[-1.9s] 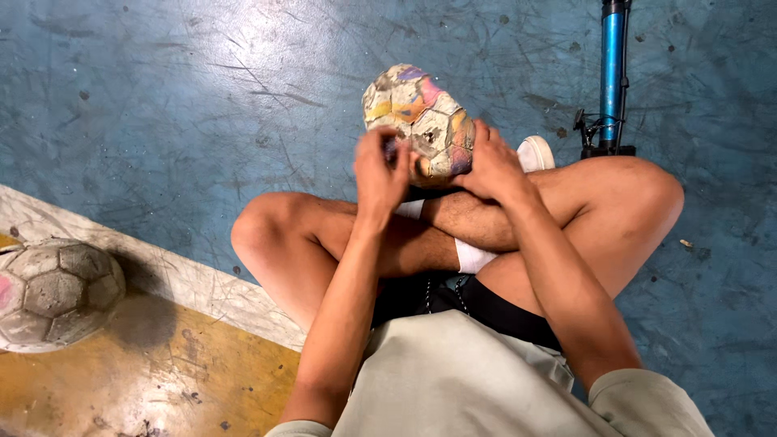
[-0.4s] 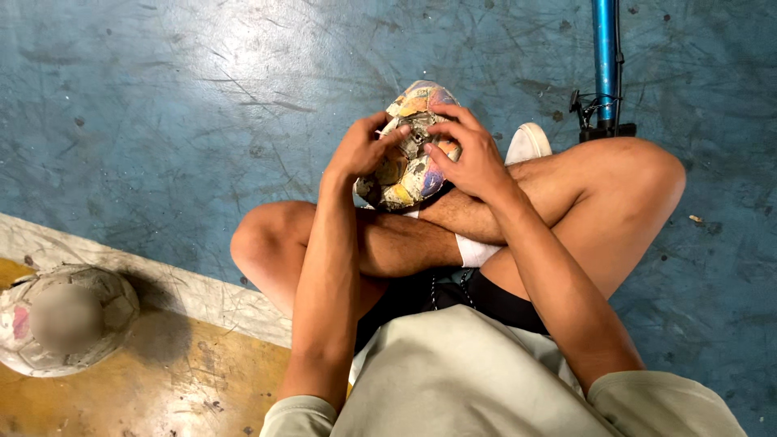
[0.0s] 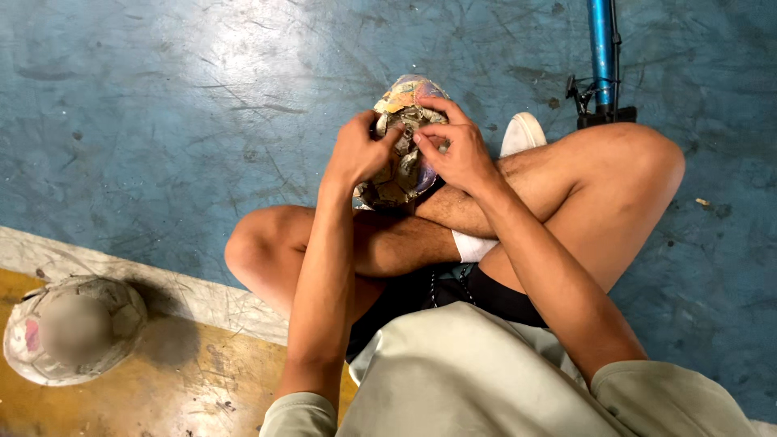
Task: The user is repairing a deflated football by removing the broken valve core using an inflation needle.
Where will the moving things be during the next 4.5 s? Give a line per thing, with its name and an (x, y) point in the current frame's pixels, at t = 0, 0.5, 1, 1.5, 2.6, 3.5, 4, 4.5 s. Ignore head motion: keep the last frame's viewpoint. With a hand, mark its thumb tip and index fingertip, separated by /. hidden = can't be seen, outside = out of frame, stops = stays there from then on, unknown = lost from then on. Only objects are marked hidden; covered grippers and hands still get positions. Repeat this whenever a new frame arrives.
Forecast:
worn multicolored deflated football: (406, 141) (408, 139) (407, 135) (406, 133) (396, 137) (402, 134) (399, 131) (404, 121)
left hand: (403, 121)/(392, 131) (418, 134)/(383, 123) (411, 134)/(387, 127) (411, 132)/(384, 125) (407, 138)/(386, 128) (399, 134)/(378, 126) (376, 99)/(364, 126) (349, 93)/(370, 101)
right hand: (416, 137)/(415, 139) (418, 142)/(443, 95) (419, 135)/(431, 85) (420, 136)/(429, 95) (411, 136)/(424, 106) (408, 135)/(423, 112) (415, 116)/(428, 94) (452, 57)/(413, 75)

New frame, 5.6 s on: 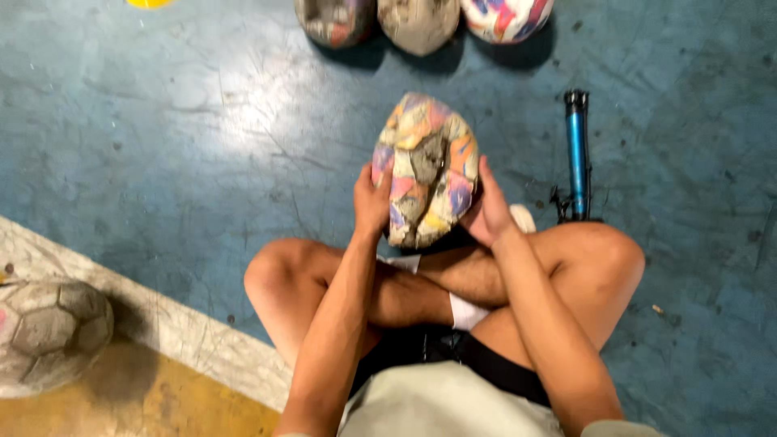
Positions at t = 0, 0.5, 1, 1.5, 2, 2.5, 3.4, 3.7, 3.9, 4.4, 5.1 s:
worn multicolored deflated football: (425, 170) (430, 171) (430, 186) (435, 184) (437, 188) (431, 193) (419, 168) (422, 165) stops
left hand: (394, 165)/(389, 159) (388, 151)/(392, 168) (392, 172)/(378, 146) (380, 153)/(382, 150) (392, 154)/(395, 159) (407, 166)/(400, 172) (374, 140)/(346, 136) (249, 102)/(245, 77) (259, 85)/(254, 61) (235, 57)/(222, 29) (409, 124)/(388, 132)
right hand: (480, 145)/(440, 156) (493, 139)/(441, 156) (483, 154)/(449, 164) (481, 151)/(448, 157) (485, 149)/(448, 153) (472, 154)/(449, 165) (431, 144)/(447, 120) (438, 141)/(449, 130) (438, 137)/(451, 128) (447, 143)/(451, 136) (440, 153)/(459, 123)

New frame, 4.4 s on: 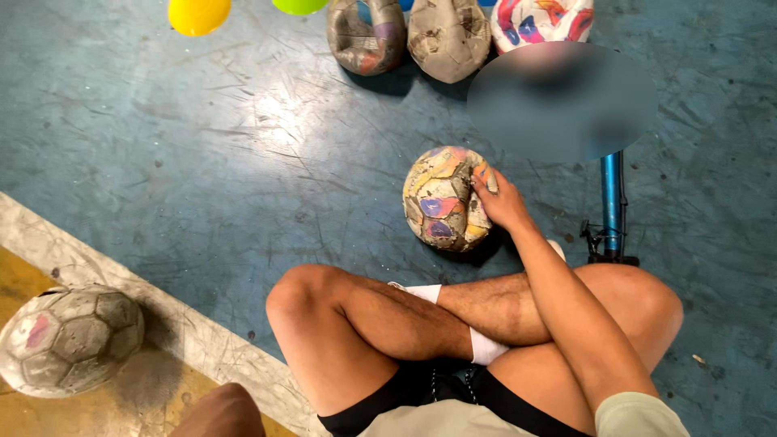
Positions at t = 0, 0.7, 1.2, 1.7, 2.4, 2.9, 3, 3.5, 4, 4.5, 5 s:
worn multicolored deflated football: (449, 198) (448, 195) (442, 180) (441, 173) (437, 186) (442, 175) (445, 171) (445, 156) (440, 152) (431, 159) (429, 166)
metal inflation needle: hidden (418, 170) hidden hidden hidden hidden hidden hidden (428, 183) (424, 191) (420, 195)
left hand: (267, 123)/(256, 96) (434, 167)/(413, 172) (435, 189)/(414, 170) (432, 175)/(417, 157) (441, 187)/(441, 148) (435, 178)/(425, 139) (437, 174)/(417, 141) (430, 177)/(413, 170) (429, 181)/(411, 171) (421, 197)/(410, 175) (422, 199)/(409, 178)
right hand: (472, 178)/(477, 169) (465, 187)/(485, 158) (452, 171)/(472, 149) (443, 194)/(454, 163) (452, 203)/(462, 192) (453, 187)/(462, 182) (454, 185)/(463, 179) (450, 179)/(459, 179) (435, 178)/(449, 148) (433, 191)/(440, 144) (429, 198)/(425, 151)

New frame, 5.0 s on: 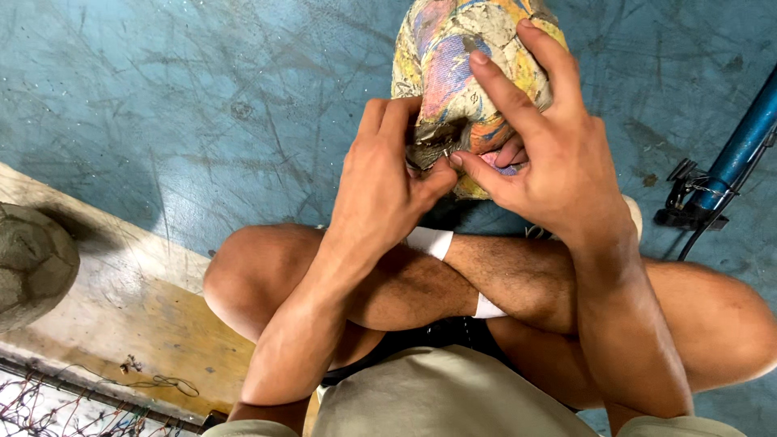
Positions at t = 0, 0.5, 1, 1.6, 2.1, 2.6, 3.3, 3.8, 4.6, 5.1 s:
worn multicolored deflated football: (474, 91) (472, 96) (467, 99) (487, 88) (493, 85) (503, 82) (485, 88) (486, 76) (497, 71) (503, 70)
metal inflation needle: (446, 154) (439, 148) (437, 143) (463, 120) (480, 106) (525, 107) (522, 105) (605, 127) (563, 151) (559, 158)
left hand: (447, 163)/(427, 107) (442, 155)/(421, 111) (437, 147)/(415, 117) (445, 103)/(426, 77) (456, 76)/(448, 61) (498, 70)/(527, 57) (513, 106)/(538, 48) (499, 82)/(516, 17) (489, 55)/(479, 12) (495, 58)/(487, 14)
right hand: (460, 154)/(474, 59) (453, 144)/(458, 88) (448, 135)/(456, 104) (456, 147)/(475, 125) (477, 111)/(484, 97) (517, 109)/(523, 97) (516, 106)/(521, 99) (591, 120)/(592, 122) (563, 153)/(578, 135) (555, 167)/(587, 142)

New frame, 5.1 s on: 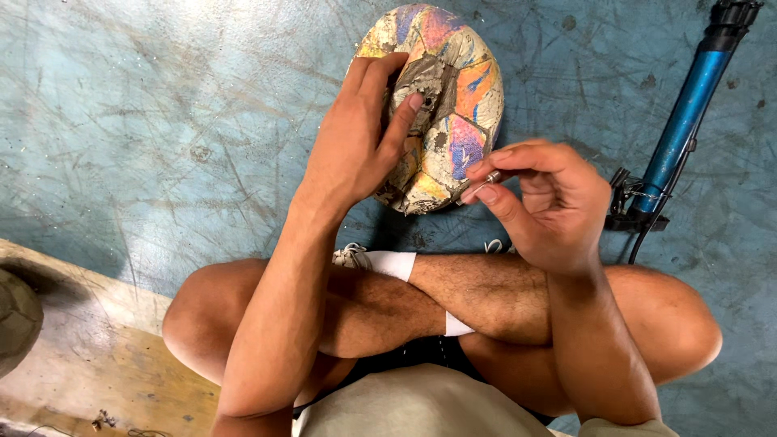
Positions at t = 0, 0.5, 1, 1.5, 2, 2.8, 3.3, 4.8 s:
worn multicolored deflated football: (427, 107) (425, 108) (423, 108) (425, 114) (421, 117) (421, 110) (407, 118) (442, 134)
metal inflation needle: (482, 182) (490, 195) (473, 139) (442, 108) (444, 112) (440, 114) (431, 123) hidden
left hand: (417, 98)/(408, 60) (417, 99)/(408, 59) (401, 90)/(397, 83) (405, 82)/(392, 106) (414, 89)/(400, 110) (410, 96)/(399, 92) (402, 130)/(392, 103) (410, 56)/(411, 10)
right hand: (481, 190)/(502, 166) (483, 192)/(498, 166) (468, 160)/(476, 140) (450, 115)/(448, 109) (456, 117)/(450, 114) (442, 125)/(440, 107) (443, 128)/(435, 99) (468, 108)/(495, 72)

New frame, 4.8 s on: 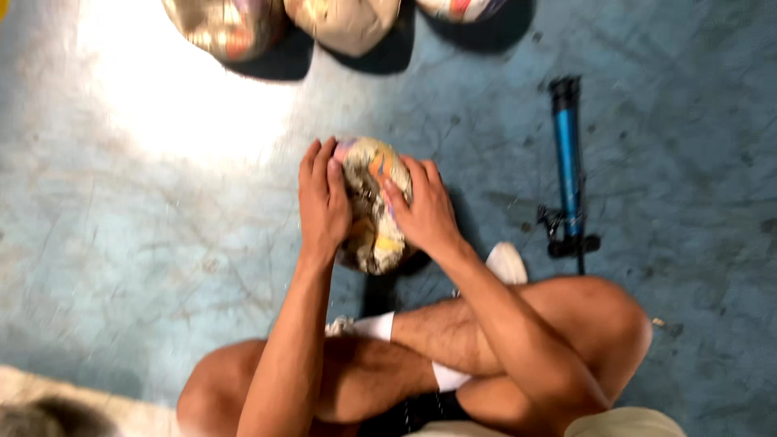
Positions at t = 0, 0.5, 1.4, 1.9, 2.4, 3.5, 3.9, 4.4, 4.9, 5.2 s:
worn multicolored deflated football: (374, 204) (373, 200) (381, 192) (374, 212) (352, 270) (328, 174) (331, 170) (334, 165) stops
left hand: (333, 159)/(332, 135) (325, 160)/(337, 135) (344, 152)/(347, 171) (347, 162)/(354, 182) (288, 206)/(320, 241) (278, 133)/(301, 154) (283, 135)/(304, 165) (324, 154)/(315, 141) (319, 162)/(327, 155) (329, 178)/(319, 161)
right hand: (388, 183)/(401, 158) (383, 177)/(396, 162) (391, 179)/(398, 150) (393, 218)/(395, 180) (361, 302)/(371, 234) (351, 164)/(359, 158) (360, 162)/(370, 151) (354, 153)/(364, 143) (355, 156)/(364, 155) (354, 164)/(367, 156)

